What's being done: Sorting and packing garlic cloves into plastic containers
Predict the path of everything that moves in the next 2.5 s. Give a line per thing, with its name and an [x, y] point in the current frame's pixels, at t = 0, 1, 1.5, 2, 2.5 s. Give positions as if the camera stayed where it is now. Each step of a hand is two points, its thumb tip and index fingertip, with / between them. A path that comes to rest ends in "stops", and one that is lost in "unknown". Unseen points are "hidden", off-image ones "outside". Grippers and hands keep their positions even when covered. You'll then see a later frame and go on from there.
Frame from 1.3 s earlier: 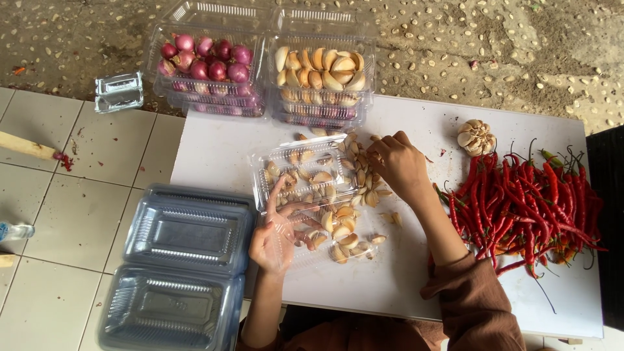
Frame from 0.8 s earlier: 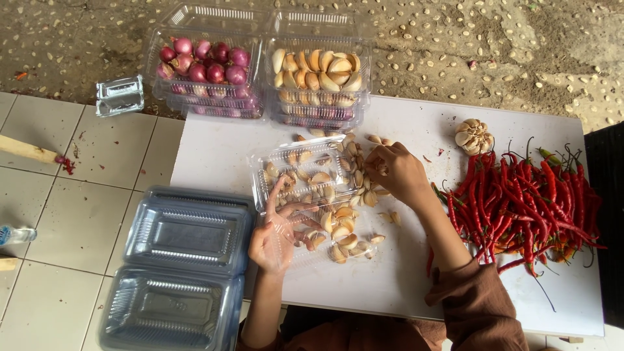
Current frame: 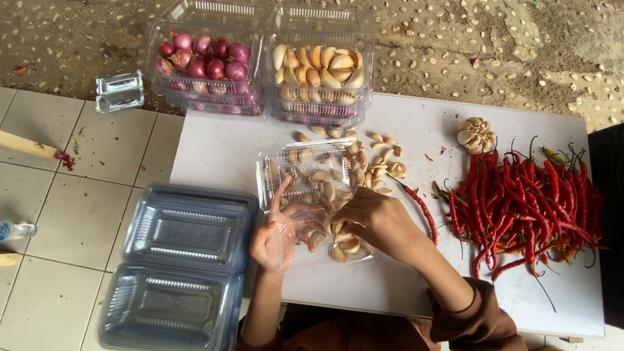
right hand: [342, 230]/[337, 225] [341, 225]/[341, 221] [333, 228]/[329, 219] [333, 228]/[330, 223] [339, 223]/[328, 211]

